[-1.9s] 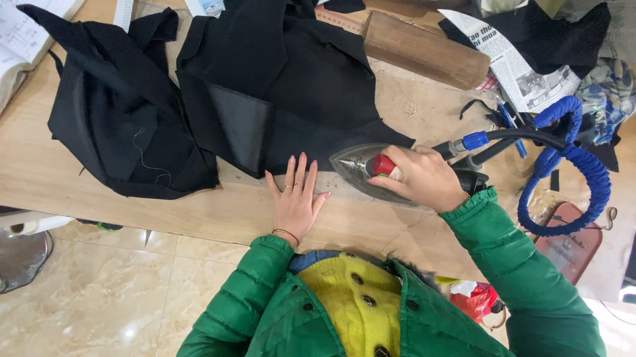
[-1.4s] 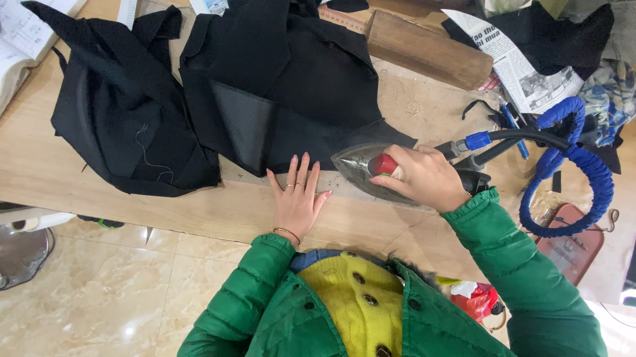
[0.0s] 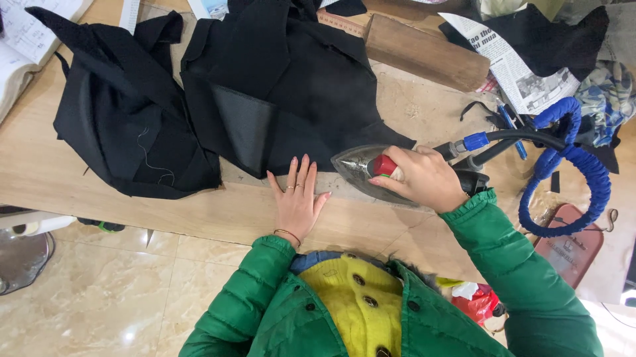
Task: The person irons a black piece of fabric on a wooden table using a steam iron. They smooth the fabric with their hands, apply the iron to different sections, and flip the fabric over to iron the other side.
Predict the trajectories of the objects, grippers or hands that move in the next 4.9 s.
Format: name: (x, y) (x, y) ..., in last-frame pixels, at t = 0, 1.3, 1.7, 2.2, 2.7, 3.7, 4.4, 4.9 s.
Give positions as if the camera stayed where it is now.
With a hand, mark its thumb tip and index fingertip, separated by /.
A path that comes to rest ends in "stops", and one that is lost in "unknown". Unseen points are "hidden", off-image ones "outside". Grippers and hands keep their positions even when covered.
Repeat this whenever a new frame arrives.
steam iron with red handle: (394, 176) (385, 173) (364, 172) (361, 171) (400, 173) (452, 166) (398, 172) (332, 172)
black fabric garment piece: (290, 91) (287, 94) (286, 94) (286, 94) (286, 90) (288, 90) (283, 92) (275, 90)
left hand: (331, 191)/(315, 162) (330, 194)/(322, 170) (332, 201)/(334, 189) (329, 201)/(331, 194) (333, 197)/(329, 168) (335, 196)/(331, 169) (329, 194)/(324, 171) (268, 192)/(264, 187)
right hand: (373, 181)/(385, 160) (362, 179)/(375, 159) (339, 179)/(351, 158) (339, 182)/(345, 153) (386, 178)/(391, 153) (438, 165)/(447, 144) (374, 181)/(392, 163) (307, 179)/(324, 161)

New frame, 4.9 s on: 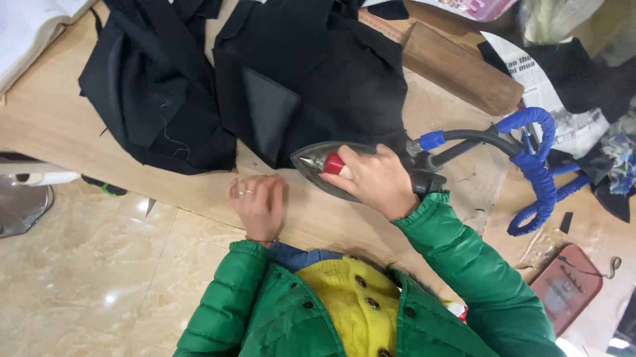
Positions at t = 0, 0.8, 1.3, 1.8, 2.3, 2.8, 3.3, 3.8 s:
steam iron with red handle: (350, 174) (332, 173) (353, 177) (400, 187) (431, 195) (452, 186) (445, 181) (369, 175)
left hand: (280, 182)/(278, 177) (258, 173)/(257, 171) (292, 188)/(286, 181) (327, 194)/(319, 165) (332, 196)/(326, 164) (331, 196)/(326, 166) (329, 193)/(325, 169) (302, 193)/(301, 187)
right hand: (324, 177)/(344, 161) (302, 181)/(322, 160) (329, 175)/(350, 161) (382, 189)/(400, 173) (411, 207)/(428, 190) (431, 191)/(455, 176) (425, 182)/(450, 168) (342, 179)/(367, 161)

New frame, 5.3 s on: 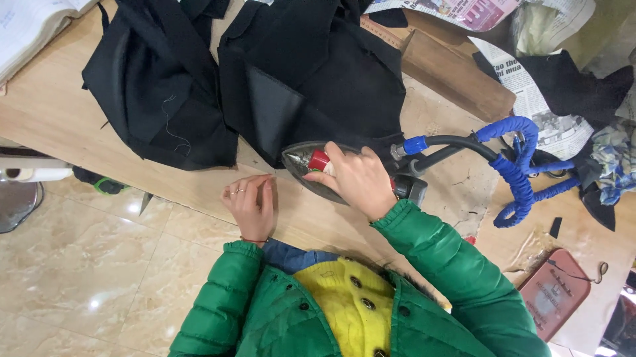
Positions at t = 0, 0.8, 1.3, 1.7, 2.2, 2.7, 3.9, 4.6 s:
steam iron with red handle: (338, 172) (335, 175) (346, 177) (377, 188) (409, 194) (414, 190) (432, 180) (348, 174)
left hand: (270, 180)/(269, 179) (268, 180)/(267, 178) (272, 182)/(268, 176) (278, 184)/(274, 178) (306, 193)/(306, 177) (323, 201)/(318, 170) (320, 196)/(316, 172) (313, 202)/(315, 196)
right hand: (306, 179)/(329, 158) (308, 183)/(327, 160) (322, 183)/(342, 161) (357, 190)/(378, 171) (394, 196)/(414, 179) (390, 196)/(411, 175) (410, 190)/(426, 170) (318, 178)/(339, 157)

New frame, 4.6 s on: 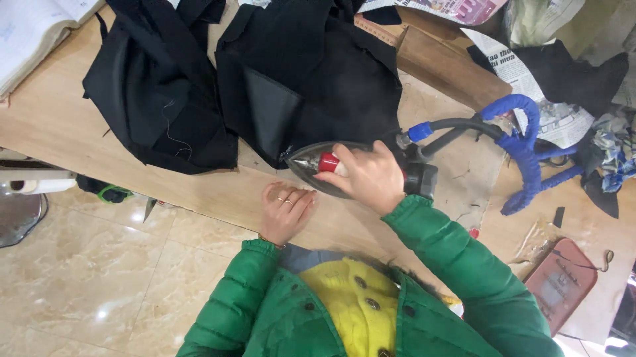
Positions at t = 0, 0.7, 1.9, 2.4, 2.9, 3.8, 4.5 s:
steam iron with red handle: (348, 171) (416, 185) (465, 180) stops
black fabric garment piece: (308, 81) (318, 85) (308, 85) (304, 79) (293, 58) outside (312, 9)
black fabric garment piece with loose white thread: (157, 89) (157, 89) (157, 89) (157, 89) (166, 85) (135, 83) (348, 71)
left hand: (315, 201)/(316, 195) (324, 196)/(320, 170) (271, 167)/(265, 137) (263, 143)/(270, 134) (126, 96)/(86, 78) (68, 87)/(52, 70) (252, 124)/(237, 91)
right hand: (318, 177)/(338, 155) (387, 179)/(410, 160) (371, 170)/(375, 153) (294, 176)/(313, 141) (260, 134)/(268, 107) (162, 29)/outside (422, 70)/(422, 51)

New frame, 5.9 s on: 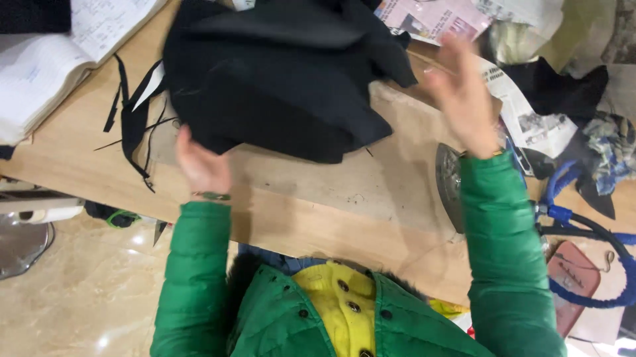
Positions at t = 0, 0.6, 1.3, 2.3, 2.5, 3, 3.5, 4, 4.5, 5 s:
steam iron with red handle: (455, 188) (455, 188) (455, 188) (455, 188) (455, 188) (455, 188) (455, 188) (487, 197) (453, 239) (449, 225)
black fabric garment piece with loose white thread: (278, 84) (234, 129) (248, 179) (275, 176) (281, 176) (270, 182) (266, 180) (261, 175) (260, 182) (262, 181)
left hand: (185, 126)/(197, 108) (283, 143)/(262, 110) (88, 136)/(61, 138) (328, 176)/(327, 161) (312, 194)/(307, 165) (286, 224)/(276, 186) (376, 215)/(374, 187) (386, 212)/(392, 185) (391, 205)/(399, 186) (391, 205)/(395, 184)
right hand: (429, 72)/(445, 34) (343, 145)/(349, 142) (393, 205)/(394, 208) (406, 187)/(410, 187) (409, 189)/(415, 184) (396, 196)/(398, 187) (425, 199)/(434, 192) (480, 181)/(501, 161) (447, 251)/(455, 220) (438, 231)/(449, 204)

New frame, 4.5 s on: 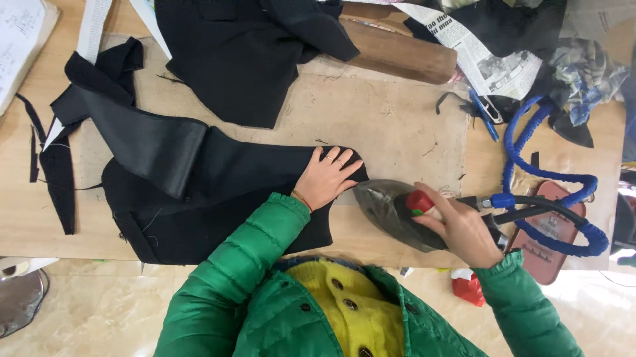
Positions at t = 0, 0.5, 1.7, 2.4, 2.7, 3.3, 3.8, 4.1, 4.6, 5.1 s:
steam iron with red handle: (412, 213) (408, 199) (343, 147) (313, 151) (301, 153) (309, 143) (355, 157) (344, 156) (301, 151) (292, 156)
black fabric garment piece with loose white thread: (219, 188) (219, 188) (217, 193) (217, 196) (220, 195) (217, 196) (214, 193) (215, 194) (213, 198) (228, 198)
left hand: (357, 183)/(361, 161) (356, 184)/(357, 161) (255, 167)/(248, 151) (227, 160)/(215, 136) (179, 121)/(159, 108) (234, 165)/(224, 150) (304, 211)/(294, 182) (306, 211)/(295, 183) (195, 148)/(187, 127) (153, 146)/(133, 139)
right hand: (417, 221)/(419, 188) (405, 202)/(412, 172) (328, 153)/(325, 129) (295, 152)/(296, 128) (279, 150)/(285, 129) (292, 143)/(291, 116) (349, 163)/(348, 139) (337, 162)/(333, 139) (285, 151)/(287, 128) (258, 121)/(257, 107)

